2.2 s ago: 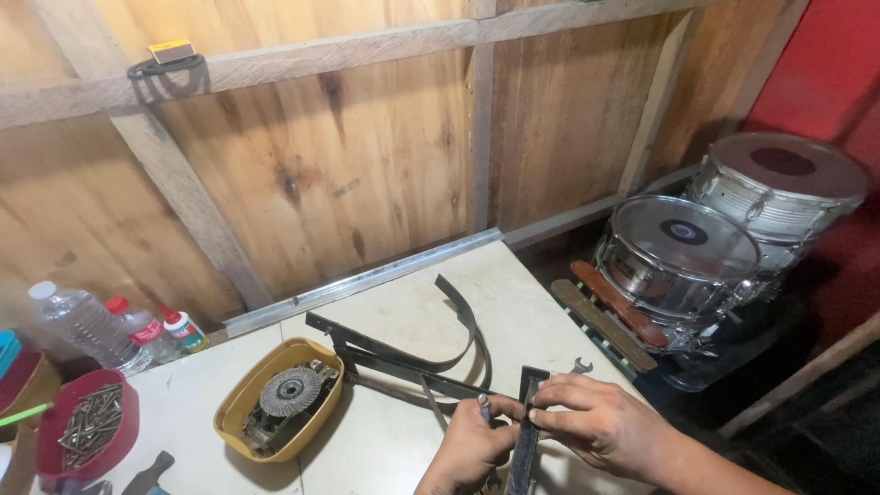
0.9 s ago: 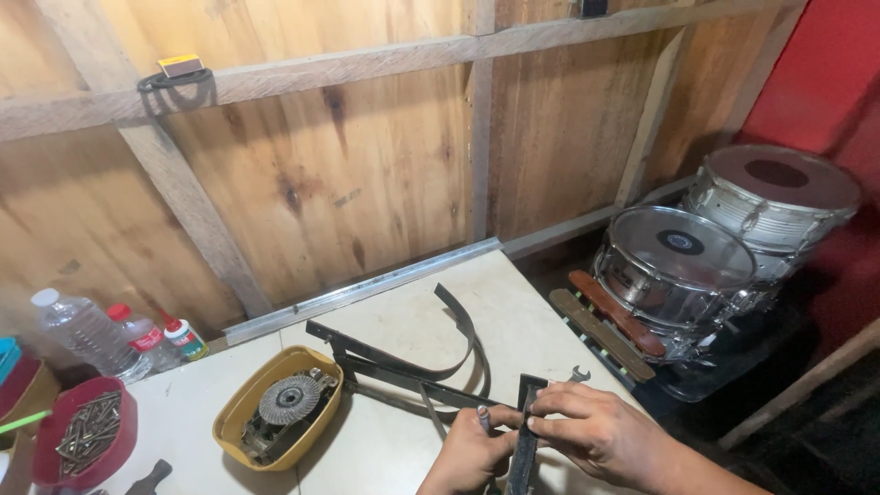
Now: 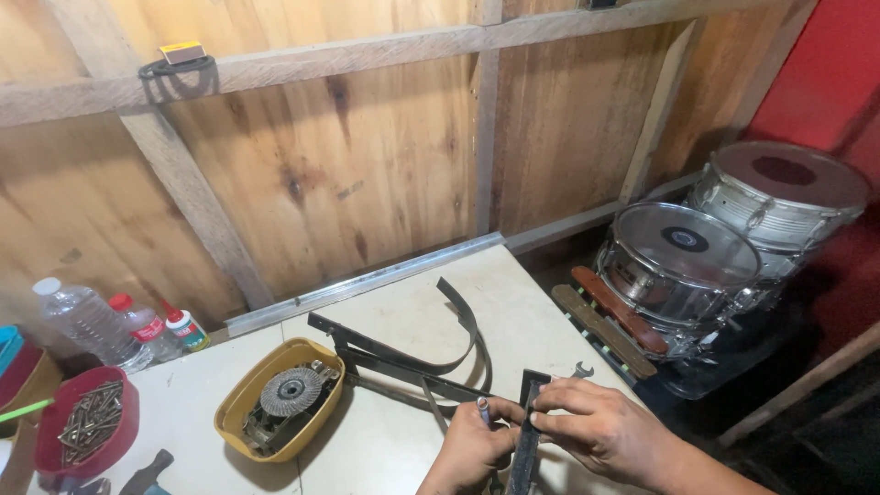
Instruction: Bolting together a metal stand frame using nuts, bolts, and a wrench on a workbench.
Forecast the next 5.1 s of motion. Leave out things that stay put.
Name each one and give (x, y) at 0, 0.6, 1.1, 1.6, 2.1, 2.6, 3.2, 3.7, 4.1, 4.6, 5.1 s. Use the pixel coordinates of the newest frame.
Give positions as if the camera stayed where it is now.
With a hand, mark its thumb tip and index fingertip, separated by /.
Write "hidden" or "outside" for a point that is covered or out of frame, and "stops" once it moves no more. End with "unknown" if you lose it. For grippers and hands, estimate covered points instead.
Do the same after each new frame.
left hand: (539, 429)/(529, 426) (539, 426)/(535, 424) (534, 428)/(527, 427) (537, 425)/(533, 426) (538, 430)/(537, 426) (533, 422)/(534, 423) (538, 434)/(528, 427) (526, 422)/(531, 419) (532, 433)/(529, 426) (523, 413)/(530, 414) (534, 430)/(533, 423)

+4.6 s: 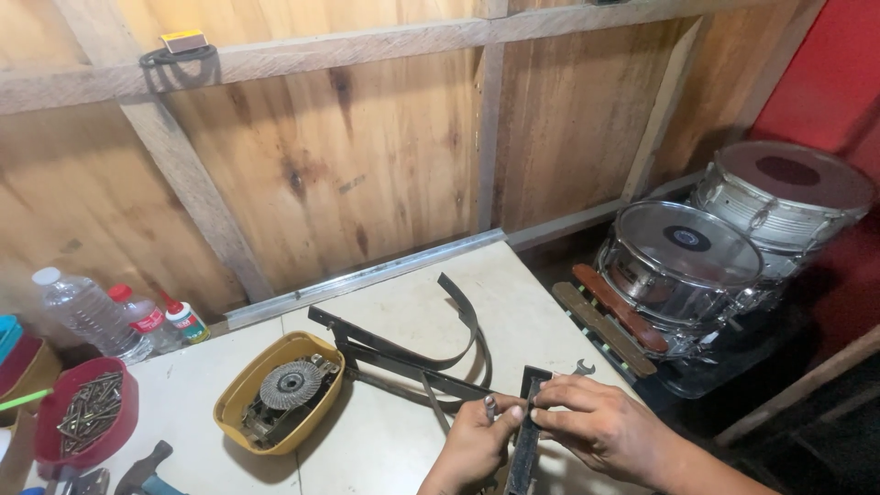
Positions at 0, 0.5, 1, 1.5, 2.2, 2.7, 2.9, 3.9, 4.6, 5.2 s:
black metal stand frame: (443, 384) (443, 383) (442, 382) (444, 384) (444, 384) (443, 384) (441, 384) (441, 383) (443, 381) (483, 380)
silver combination wrench: (491, 412) (484, 416) (484, 413) (491, 414) (487, 414) (490, 422) (482, 418) (480, 414) (401, 412) (434, 375)
left hand: (522, 410)/(530, 412) (534, 427)/(533, 420) (536, 427)/(529, 418) (523, 414)/(527, 418) (519, 410)/(524, 413) (527, 433)/(540, 416) (522, 429)/(527, 418) (525, 423)/(526, 419) (382, 345)/(376, 370) (441, 315)/(429, 324)
right hand: (541, 442)/(531, 418) (540, 442)/(531, 418) (542, 441)/(532, 418) (541, 443)/(530, 418) (539, 444)/(530, 417) (541, 441)/(531, 418) (539, 442)/(530, 417) (539, 441)/(530, 418) (543, 443)/(533, 416) (639, 489)/(618, 461)

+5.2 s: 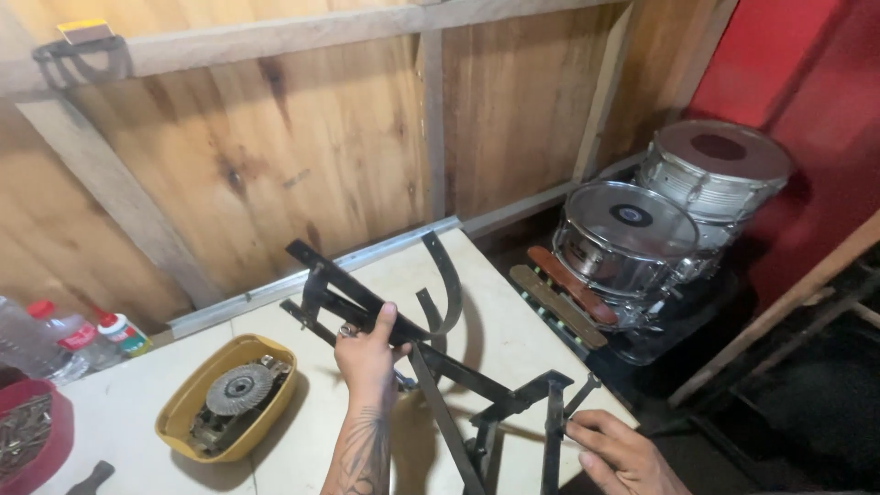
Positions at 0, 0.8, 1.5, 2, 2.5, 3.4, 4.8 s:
black metal stand frame: (433, 364) (453, 370) (450, 372) (447, 372) (445, 371) stops
silver combination wrench: (385, 364) (385, 340) (426, 427) (569, 450) (562, 442) (555, 394) (567, 423)
left hand: (388, 304)/(379, 314) (432, 311)/(399, 328) (463, 404)/(451, 381) (582, 473)/(596, 425) (570, 468)/(585, 445) (563, 402)/(578, 398) (570, 441)/(582, 434)
right hand: (583, 453)/(564, 429) (598, 470)/(608, 425) (591, 474)/(604, 434) (590, 473)/(599, 432) (588, 469)/(597, 431) stops

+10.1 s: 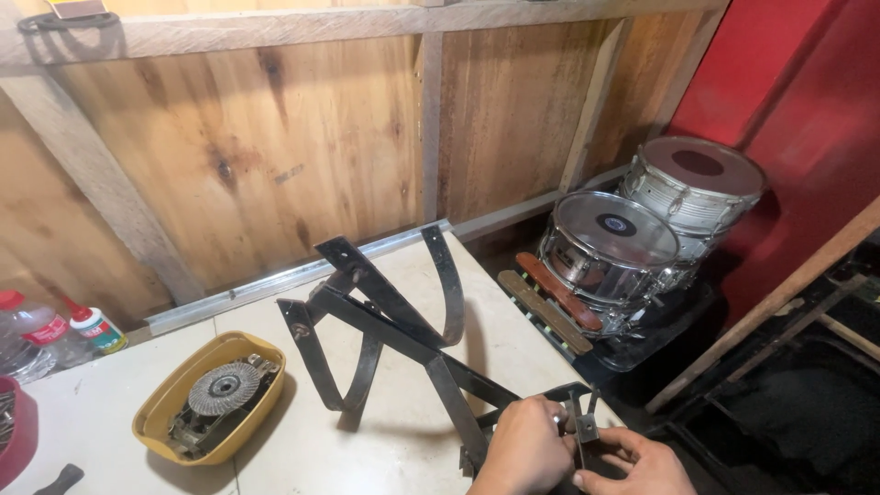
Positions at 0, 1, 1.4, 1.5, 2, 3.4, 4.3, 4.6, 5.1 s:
silver combination wrench: (560, 422) (557, 422) (525, 410) (531, 410) (545, 407) (528, 440) (556, 488) (554, 468) (538, 424)
left hand: (568, 437)/(568, 445) (566, 433)/(568, 436) (489, 348)/(515, 350) (493, 351)/(516, 353) (508, 353)/(531, 357) (540, 440)/(552, 444) (576, 486)/(581, 473) (561, 494)/(560, 492) (535, 428)/(554, 433)
right hand: (579, 474)/(585, 434) (581, 474)/(588, 435) (577, 473)/(585, 435) (577, 473)/(585, 435) (574, 474)/(582, 439) (591, 457)/(590, 434) stops

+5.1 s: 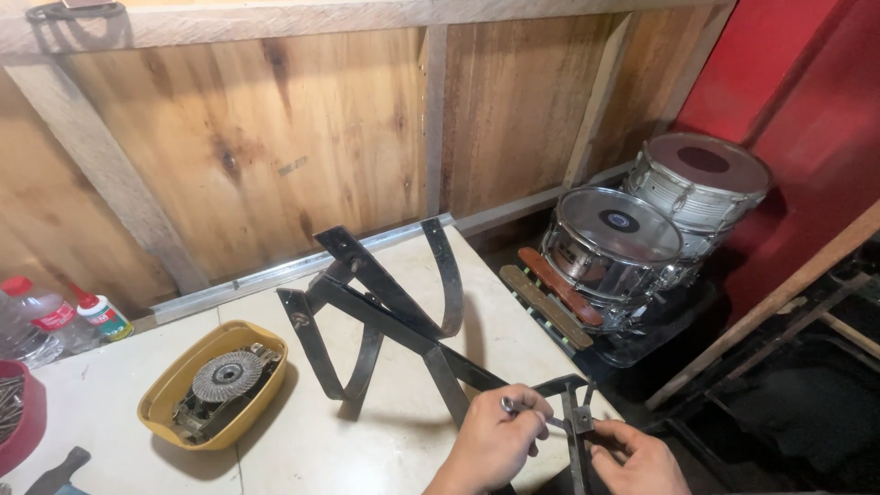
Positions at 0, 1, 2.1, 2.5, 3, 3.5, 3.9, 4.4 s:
silver combination wrench: (535, 415) (544, 378) (552, 406) (556, 412) (553, 407) stops
left hand: (532, 419)/(550, 424) (546, 369)/(550, 383) (556, 413)/(567, 411) (560, 434)/(565, 435) (555, 429)/(566, 428) (565, 433)/(568, 429) (554, 428)/(567, 431) (562, 430)/(569, 431)

